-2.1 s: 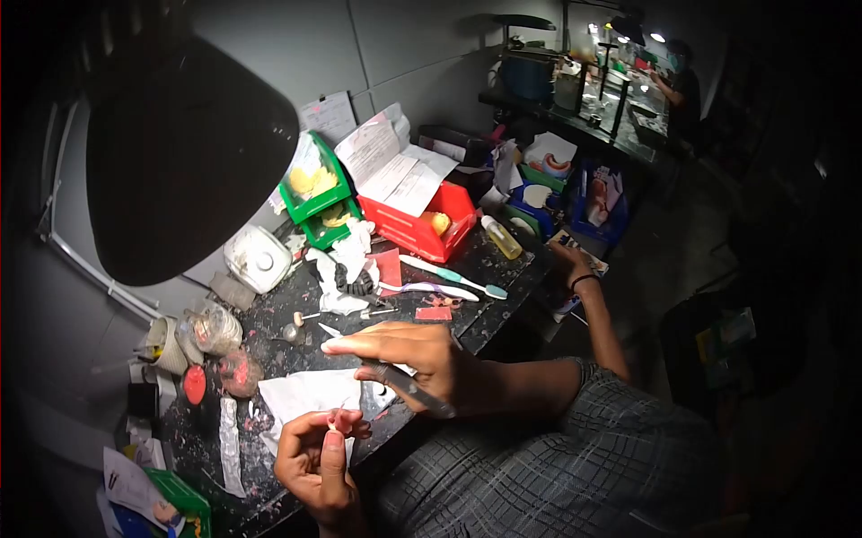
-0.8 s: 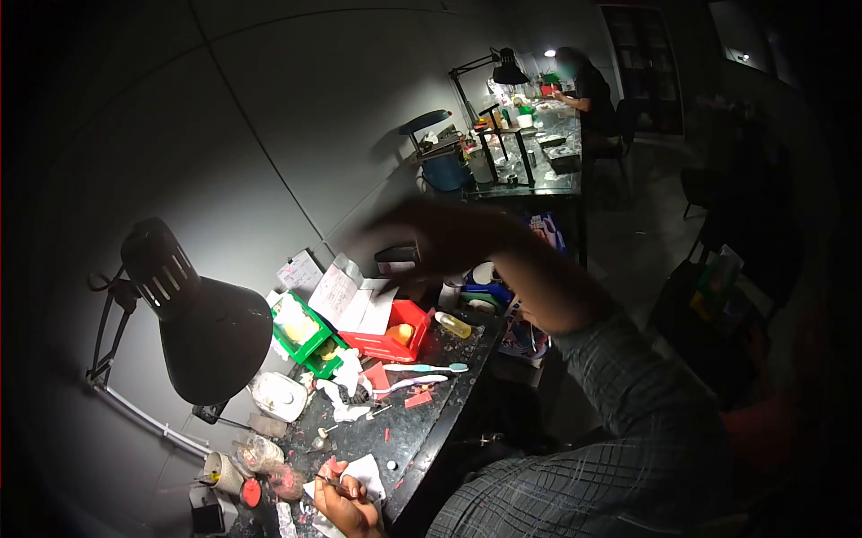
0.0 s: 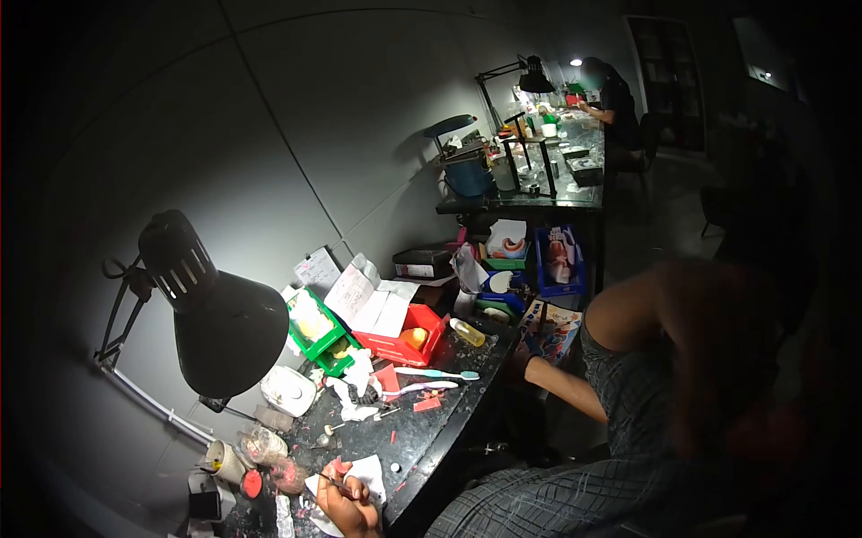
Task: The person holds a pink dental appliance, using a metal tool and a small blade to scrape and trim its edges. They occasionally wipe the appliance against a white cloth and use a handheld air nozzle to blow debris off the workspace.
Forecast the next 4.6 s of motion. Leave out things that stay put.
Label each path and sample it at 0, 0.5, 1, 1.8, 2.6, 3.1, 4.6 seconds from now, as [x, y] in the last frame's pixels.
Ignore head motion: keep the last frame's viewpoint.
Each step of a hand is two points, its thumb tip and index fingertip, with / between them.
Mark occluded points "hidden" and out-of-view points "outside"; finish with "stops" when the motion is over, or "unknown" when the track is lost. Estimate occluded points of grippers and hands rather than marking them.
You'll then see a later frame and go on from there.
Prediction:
left hand: [323, 469]/[332, 460] [319, 469]/[327, 460] [319, 468]/[327, 460] [321, 467]/[329, 458] [322, 468]/[329, 458] [325, 466]/[336, 459] [311, 453]/[322, 451]
right hand: [733, 411]/[703, 417] [748, 502]/[736, 488] [756, 497]/[739, 509] [761, 491]/[750, 509] [779, 394]/[779, 417] [681, 353]/[673, 361] [584, 499]/[541, 514]

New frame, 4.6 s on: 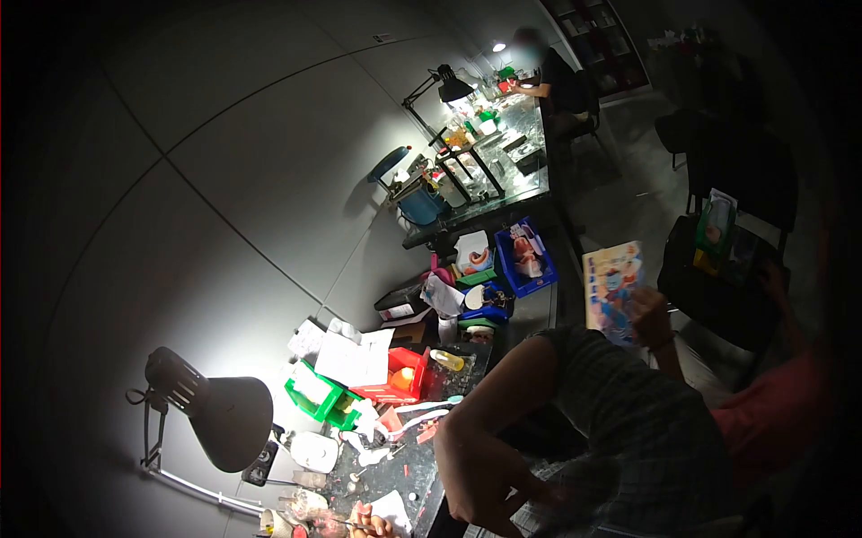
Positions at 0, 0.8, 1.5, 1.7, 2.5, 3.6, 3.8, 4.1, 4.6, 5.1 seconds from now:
pink dental appliance: hidden hidden hidden hidden [310, 487] [317, 491] [326, 495] stops
metal scalpel: hidden hidden [339, 489] [340, 492] [322, 445] [329, 459] [327, 454] [327, 459] [326, 466] [327, 466]
left hand: [342, 500]/[351, 497] [319, 490]/[330, 489] [317, 487]/[326, 485] [317, 486]/[326, 484] [308, 491]/[304, 483] [330, 490]/[301, 488] [334, 491]/[308, 492] [332, 492]/[317, 493] [335, 495]/[312, 497] [333, 498]/[313, 500]
right hand: [556, 503]/[521, 521] [349, 496]/[333, 484] [343, 482]/[338, 476] [336, 475]/[337, 472] [318, 451]/[305, 446] [327, 473]/[321, 469] [324, 459]/[325, 466] [325, 461]/[328, 469] [327, 470]/[326, 474] [327, 470]/[328, 477]

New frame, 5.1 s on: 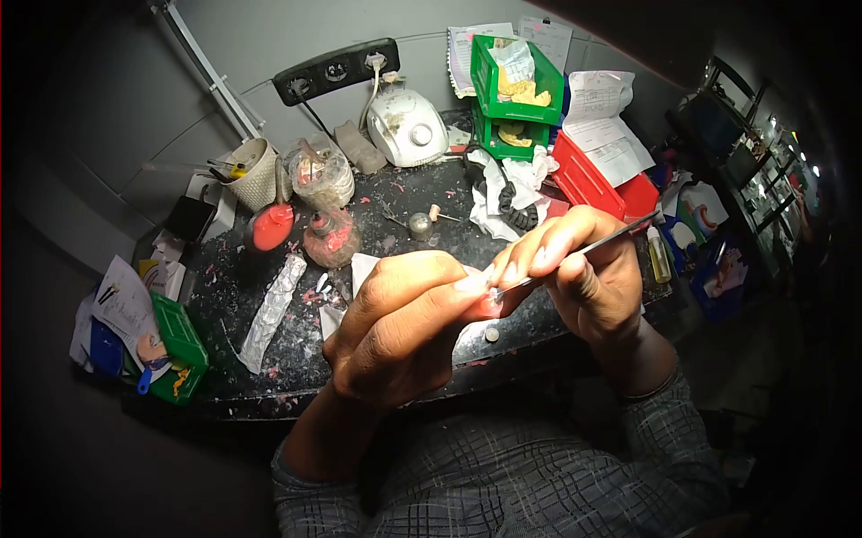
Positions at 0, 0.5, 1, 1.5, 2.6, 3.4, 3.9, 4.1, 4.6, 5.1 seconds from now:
pink dental appliance: [485, 305] [497, 305] [497, 313] [498, 321] [494, 326] [492, 329] [492, 331] [472, 357] [444, 392] [430, 383]
metal scalpel: [578, 253] [559, 240] [548, 239] [593, 205] [582, 266] [551, 242] [614, 193] [595, 288] [522, 355] [534, 341]
left hand: [484, 295]/[466, 282] [482, 296]/[486, 281] [493, 300]/[501, 289] [491, 313]/[488, 293] [495, 313]/[480, 288] [473, 305]/[500, 297] [490, 324]/[490, 302] [478, 367]/[466, 334] [453, 415]/[426, 363] [438, 400]/[429, 370]
right hand: [577, 264]/[535, 260] [553, 238]/[520, 255] [537, 233]/[512, 264] [630, 181]/[566, 204] [579, 289]/[547, 276] [551, 237]/[514, 265] [627, 197]/[588, 227] [565, 289]/[552, 275] [477, 389]/[483, 355] [507, 359]/[495, 322]

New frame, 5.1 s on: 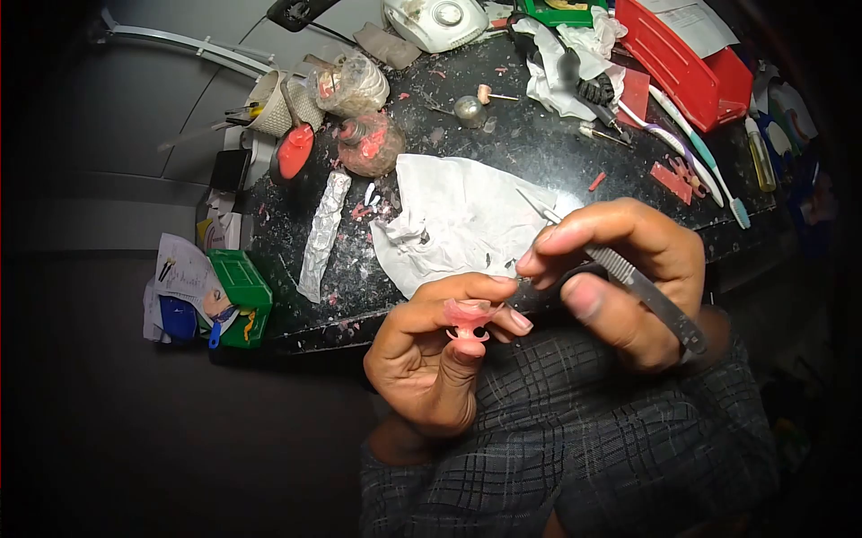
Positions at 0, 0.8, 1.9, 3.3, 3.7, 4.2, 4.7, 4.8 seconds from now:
pink dental appliance: [467, 320] [477, 334] [479, 317] [523, 343] [532, 348] [552, 339] [547, 340] [543, 340]
metal scalpel: [613, 264] [491, 356] [493, 329] [659, 312] [603, 326] [625, 331] [617, 336] [614, 337]
left hand: [475, 345]/[468, 300] [462, 376]/[474, 335] [456, 340]/[474, 317] [465, 316]/[530, 341] [470, 328]/[532, 349] [563, 379]/[520, 290] [565, 378]/[526, 306] [563, 378]/[523, 306]
right hand: [573, 289]/[556, 232] [545, 374]/[529, 367] [562, 355]/[538, 335] [622, 339]/[621, 291] [583, 350]/[572, 316] [571, 322]/[590, 295] [563, 325]/[580, 303] [562, 327]/[579, 304]

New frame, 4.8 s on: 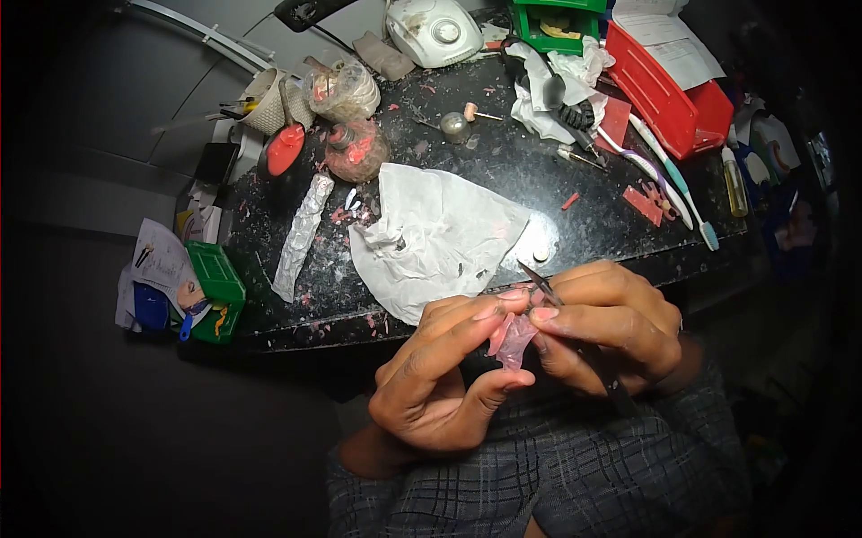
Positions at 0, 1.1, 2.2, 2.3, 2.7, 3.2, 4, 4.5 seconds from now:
pink dental appliance: [512, 340] [488, 342] [487, 336] [487, 336] [484, 330] [486, 332] [480, 326] [477, 317]
metal scalpel: [580, 339] [608, 402] [587, 397] [588, 396] [576, 385] [601, 390] [597, 399] [586, 400]
left hand: [531, 379]/[495, 307] [494, 391]/[476, 300] [486, 375]/[480, 298] [484, 375]/[481, 299] [483, 367]/[479, 294] [489, 372]/[472, 294] [502, 362]/[470, 294] [501, 354]/[467, 288]
right hand: [530, 331]/[547, 306] [544, 385]/[535, 365] [550, 378]/[534, 351] [549, 377]/[533, 351] [544, 368]/[531, 342] [542, 380]/[541, 352] [528, 378]/[525, 341] [528, 368]/[522, 334]

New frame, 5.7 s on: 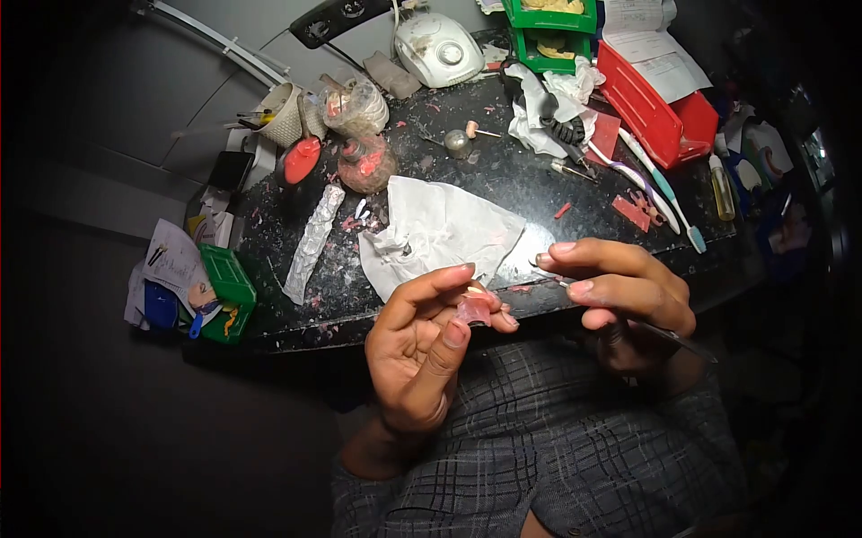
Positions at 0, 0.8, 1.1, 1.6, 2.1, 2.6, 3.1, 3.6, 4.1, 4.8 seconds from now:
pink dental appliance: [474, 307] [475, 278] [408, 194] [422, 163] [412, 147] [419, 144] [408, 138] [410, 146] [457, 256] hidden
metal scalpel: [629, 319] [735, 368] [663, 273] [495, 69] [470, 97] [492, 105] [504, 125] [473, 123] [546, 303] [331, 162]
left hand: [459, 323]/[461, 266] [446, 282]/[468, 235] [396, 197]/[406, 169] [437, 163]/[422, 140] [426, 153]/[408, 124] [426, 152]/[413, 124] [416, 148]/[406, 121] [409, 141]/[406, 115] [427, 222]/[490, 225] [301, 180]/[319, 184]
right hand: [577, 320]/[575, 281] [679, 339]/[662, 288] [575, 254]/[560, 181] [450, 79]/[431, 78] [427, 103]/[432, 82] [443, 96]/[431, 74] [443, 111]/[433, 88] [444, 117]/[448, 99] [549, 354]/[551, 347] [636, 362]/[634, 375]

